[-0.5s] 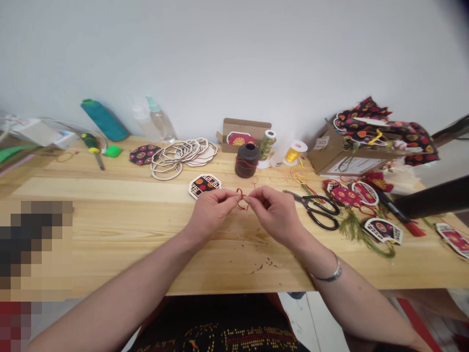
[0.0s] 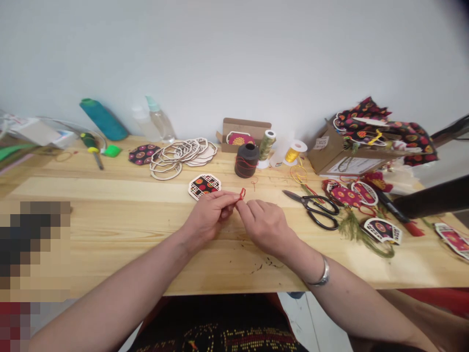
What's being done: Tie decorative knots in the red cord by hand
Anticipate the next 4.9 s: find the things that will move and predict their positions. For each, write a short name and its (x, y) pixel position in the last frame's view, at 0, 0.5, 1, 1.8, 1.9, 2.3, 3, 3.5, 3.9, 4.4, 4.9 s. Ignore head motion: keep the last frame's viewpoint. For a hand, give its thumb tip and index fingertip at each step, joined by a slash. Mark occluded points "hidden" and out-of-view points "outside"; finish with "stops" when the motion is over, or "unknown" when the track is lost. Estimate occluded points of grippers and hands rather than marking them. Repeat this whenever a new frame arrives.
short red cord: (243, 195) (240, 199) (241, 198) (241, 198) (241, 198) (241, 196) (243, 195) (243, 201) (245, 209) (244, 209) (241, 196)
left hand: (242, 196)/(239, 202) (241, 195)/(241, 197) (241, 194)/(245, 197) (244, 197)/(246, 197) (243, 197)/(247, 197) (244, 197)/(247, 197) (246, 200)/(251, 199) (244, 203)/(249, 202) (247, 199)/(245, 207) (244, 199)/(239, 209) (242, 193)/(240, 203)
right hand: (244, 209)/(241, 207) (243, 204)/(240, 207) (250, 192)/(250, 197) (243, 202)/(243, 205) (242, 203)/(242, 205) (250, 193)/(247, 196) (243, 203)/(243, 208) (244, 204)/(244, 208) (244, 206)/(243, 208) (245, 205)/(244, 206) (251, 211)/(240, 205)

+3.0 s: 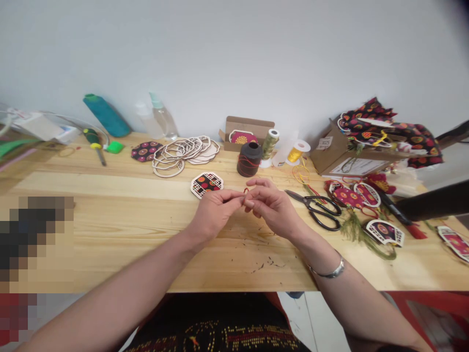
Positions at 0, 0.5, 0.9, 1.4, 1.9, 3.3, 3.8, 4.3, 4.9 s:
short red cord: (245, 194) (246, 200) (247, 207) (247, 208) (244, 195) (252, 196) (247, 197) (247, 197) (253, 194)
left hand: (249, 198)/(254, 197) (247, 202)/(252, 201) (250, 197)/(247, 206) (247, 197)/(242, 207) (245, 191)/(243, 202) (251, 203)/(254, 206) (252, 205)/(253, 210) (250, 200)/(252, 202) (251, 204)/(254, 208)
right hand: (246, 202)/(245, 206) (247, 203)/(247, 207) (246, 205)/(246, 207) (248, 204)/(246, 205) (254, 210)/(243, 204) (252, 191)/(254, 202) (249, 201)/(251, 203) (251, 197)/(253, 202) (254, 190)/(257, 196)

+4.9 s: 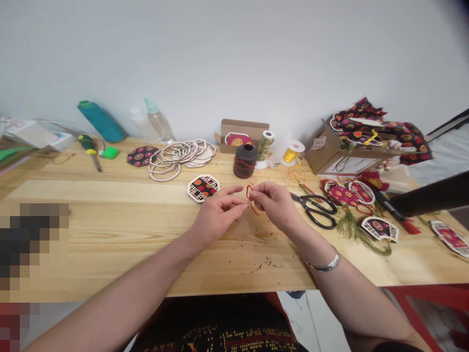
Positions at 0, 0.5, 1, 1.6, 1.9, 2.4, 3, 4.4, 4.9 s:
left hand: (247, 205)/(250, 209) (245, 201)/(246, 205) (249, 209)/(252, 209) (241, 202)/(242, 204) (250, 205)/(248, 195) (243, 208)/(248, 197) (249, 205)/(251, 203) stops

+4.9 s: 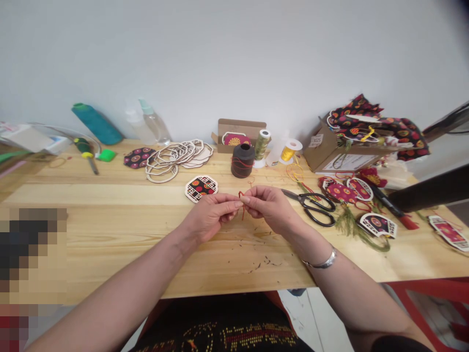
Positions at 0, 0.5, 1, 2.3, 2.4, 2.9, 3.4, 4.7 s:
left hand: (243, 204)/(245, 203) (241, 198)/(240, 200) (237, 195)/(238, 196) (244, 203)/(241, 209) (245, 205)/(241, 210) (241, 198)/(236, 205) (241, 200)/(239, 205) (242, 199)/(242, 203)
right hand: (242, 198)/(246, 202) (246, 200)/(247, 207) (241, 209)/(242, 210) (251, 193)/(244, 195) (253, 191)/(245, 194) (253, 188)/(248, 189) (236, 201)/(235, 197) (246, 194)/(246, 200)

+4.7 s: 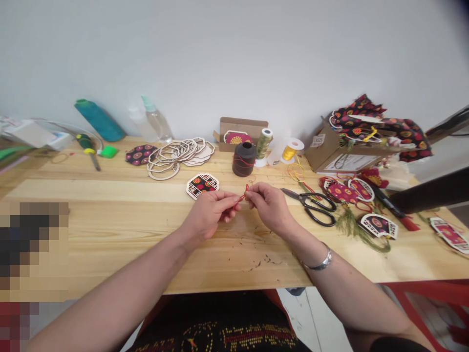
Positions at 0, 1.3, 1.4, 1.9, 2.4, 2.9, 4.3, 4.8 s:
left hand: (243, 197)/(243, 202) (243, 211)/(252, 206) (242, 207)/(247, 201) (248, 204)/(245, 188) (247, 205)/(252, 201) (242, 201)/(244, 207) (242, 197)/(242, 198) (239, 194)/(240, 196)

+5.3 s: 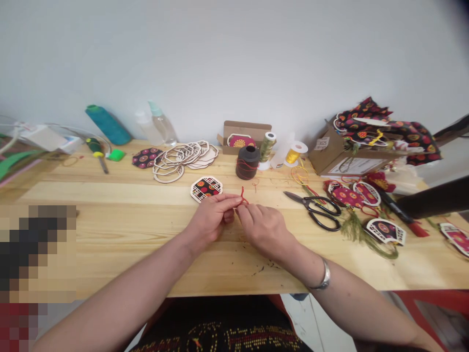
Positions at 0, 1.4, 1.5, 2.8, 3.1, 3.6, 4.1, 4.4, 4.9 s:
left hand: (244, 199)/(244, 200) (246, 202)/(245, 208) (246, 202)/(246, 208) (250, 208)/(253, 209) (245, 213)/(253, 208) (242, 205)/(244, 196) (250, 206)/(254, 203) (247, 205)/(250, 208) (244, 203)/(248, 195)
right hand: (245, 213)/(241, 212) (241, 201)/(243, 204) (241, 200)/(245, 205) (250, 195)/(250, 200) (249, 194)/(251, 201) (249, 194)/(251, 199) (247, 198)/(246, 203) stops

